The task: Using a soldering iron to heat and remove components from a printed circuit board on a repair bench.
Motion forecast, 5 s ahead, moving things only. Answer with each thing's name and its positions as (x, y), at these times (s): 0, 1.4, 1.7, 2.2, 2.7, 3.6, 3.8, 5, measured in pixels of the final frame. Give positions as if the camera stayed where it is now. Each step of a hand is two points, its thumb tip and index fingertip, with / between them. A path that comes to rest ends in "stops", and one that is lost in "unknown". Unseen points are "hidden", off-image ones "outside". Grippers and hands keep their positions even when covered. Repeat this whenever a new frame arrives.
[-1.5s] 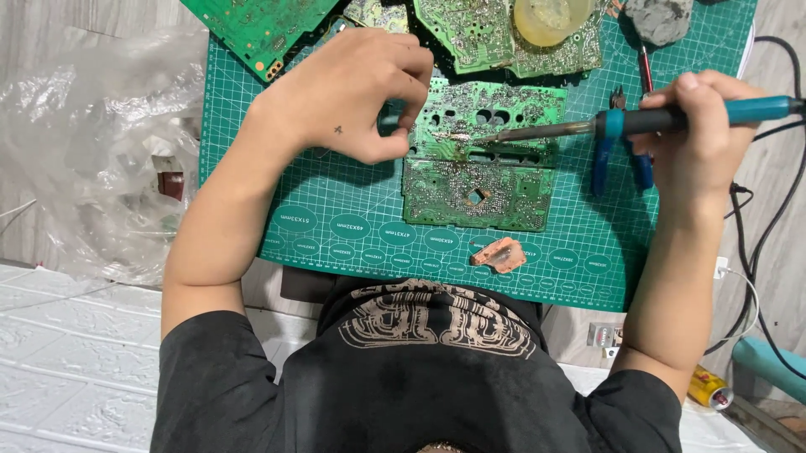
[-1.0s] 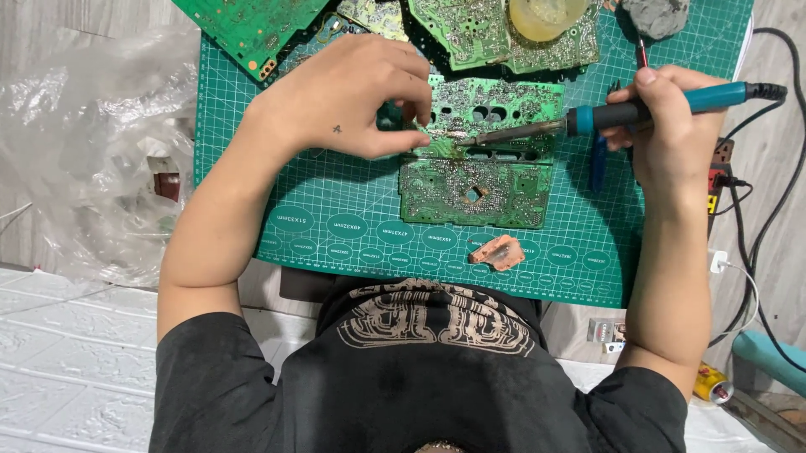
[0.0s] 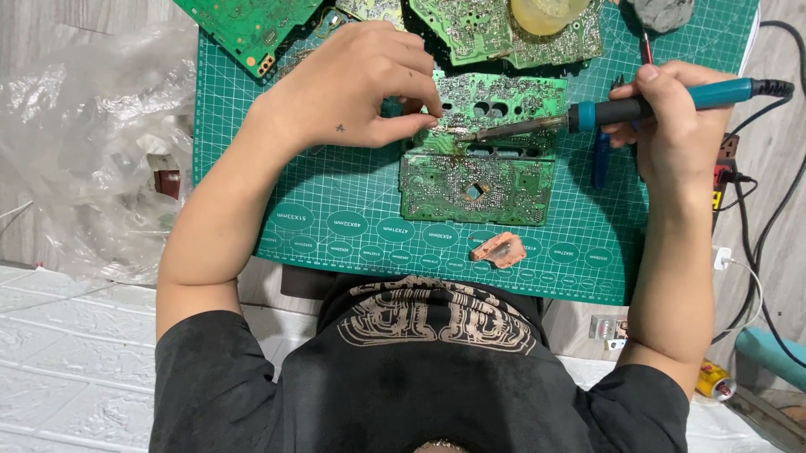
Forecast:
teal and black soldering iron: (603, 113) (606, 115) (605, 116) (605, 117) (607, 116) (640, 104) (637, 107) (624, 107)
left hand: (436, 112)/(428, 120) (438, 112)/(427, 114) (437, 113)/(428, 113) (436, 105)/(437, 104) (435, 100)/(436, 104) (394, 132)/(402, 141) (395, 143)/(403, 149) (391, 142)/(402, 144)
right hand: (644, 69)/(633, 96) (650, 71)/(639, 96) (648, 73)/(632, 101) (647, 76)/(629, 103) (652, 74)/(641, 97) (696, 57)/(663, 86) (692, 58)/(659, 88) (672, 65)/(653, 94)

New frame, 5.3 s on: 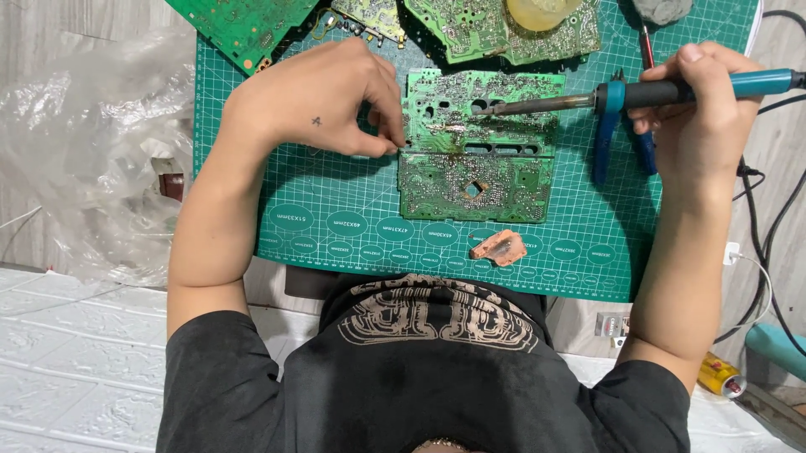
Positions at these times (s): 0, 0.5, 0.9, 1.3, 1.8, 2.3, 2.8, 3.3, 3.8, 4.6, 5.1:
teal and black soldering iron: (633, 96) (651, 92) (644, 98) (648, 94) (646, 95) (643, 99) (649, 99) (644, 100) (606, 104) stops
left hand: (390, 143)/(397, 145) (395, 134)/(402, 142) (399, 130)/(405, 140) stops
right hand: (685, 54)/(668, 82) (713, 42)/(674, 76) (700, 41)/(669, 78) (707, 41)/(667, 77) (703, 43)/(665, 75) (700, 45)/(666, 78) (707, 45)/(674, 81) (700, 46)/(662, 82) (650, 55)/(638, 87) (632, 70)/(614, 78) (633, 74)/(619, 79)

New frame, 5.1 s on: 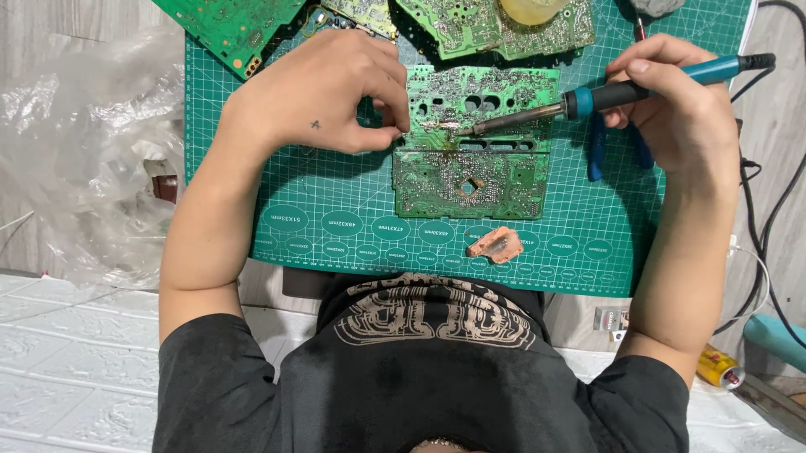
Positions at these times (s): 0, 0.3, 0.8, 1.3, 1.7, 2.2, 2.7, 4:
right hand: (628, 67)/(614, 72) (634, 70)/(617, 70) (631, 72)/(615, 72) (631, 71)/(616, 70) (635, 69)/(618, 71) (636, 70)/(619, 70) (637, 69)/(620, 67) (640, 62)/(622, 51)

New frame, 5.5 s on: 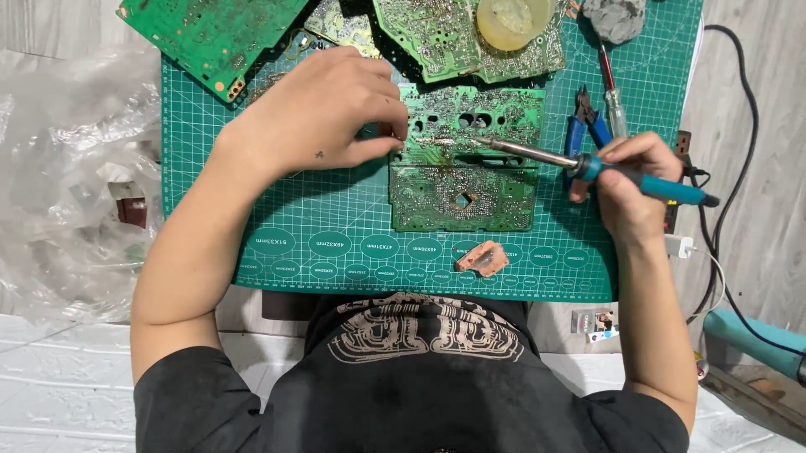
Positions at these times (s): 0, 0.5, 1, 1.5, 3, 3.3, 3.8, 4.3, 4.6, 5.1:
teal and black soldering iron: (606, 174) (583, 177) (582, 175) (580, 177) (581, 178) (574, 180) stops
left hand: (398, 144)/(388, 137) (401, 128)/(382, 128) (396, 127)/(379, 123) (397, 128)/(380, 124) (392, 127)/(370, 127) stops
right hand: (603, 175)/(611, 162) (580, 175)/(588, 166) (580, 171)/(589, 164) (579, 175)/(586, 166) (580, 176)/(587, 168) (574, 183)/(581, 171) stops

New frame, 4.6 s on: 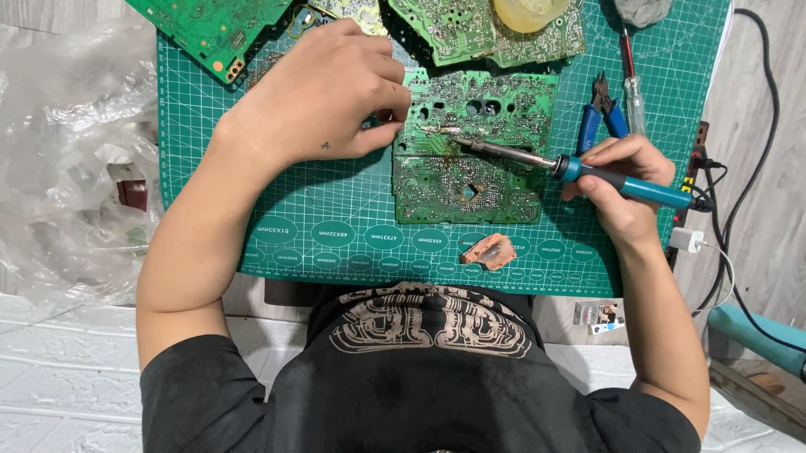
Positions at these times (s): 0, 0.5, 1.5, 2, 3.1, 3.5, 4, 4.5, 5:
teal and black soldering iron: (584, 174) (587, 175) (588, 176) (591, 177) (589, 180) (628, 161) (678, 80) (668, 93) (547, 144)
left hand: (396, 117)/(378, 120) (397, 119)/(379, 120) (395, 117)/(376, 119) (398, 120)/(378, 119) (396, 118)/(377, 121) (374, 128)/(373, 136) (370, 157)/(380, 160) (373, 135)/(385, 146) (369, 189)/(374, 187)
right hand: (584, 180)/(593, 165) (584, 179)/(595, 166) (585, 183)/(597, 167) (589, 183)/(600, 167) (586, 185)/(597, 171) (631, 166)/(636, 151) (695, 100)/(686, 67) (704, 98)/(678, 84) (559, 151)/(545, 129)

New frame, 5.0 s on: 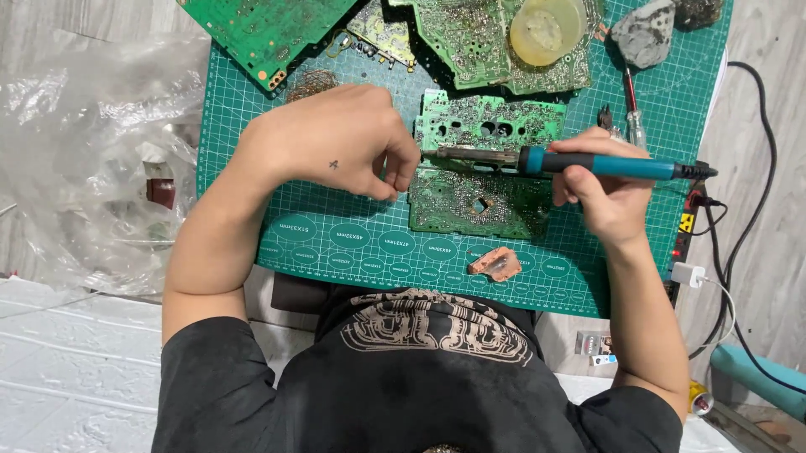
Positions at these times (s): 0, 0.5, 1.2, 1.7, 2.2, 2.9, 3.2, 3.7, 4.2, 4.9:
teal and black soldering iron: (554, 161) (555, 160) (555, 161) (563, 160) (565, 160) (564, 161) (560, 162) (565, 161) (564, 160) (598, 139)
left hand: (389, 191)/(394, 189) (388, 186)/(394, 187) (389, 187)/(395, 188) (390, 184)/(394, 186) (388, 182)/(394, 186) (390, 180)/(394, 186) (390, 180)/(394, 186) (389, 181)/(395, 185) (391, 183)/(395, 185) (379, 163)/(398, 169)
right hand: (565, 167)/(553, 149) (568, 169)/(555, 148) (567, 167)/(557, 150) (579, 162)/(564, 145) (581, 161)/(567, 146) (579, 163)/(567, 148) (574, 165)/(561, 150) (580, 163)/(565, 148) (579, 162)/(565, 147) (630, 144)/(606, 128)

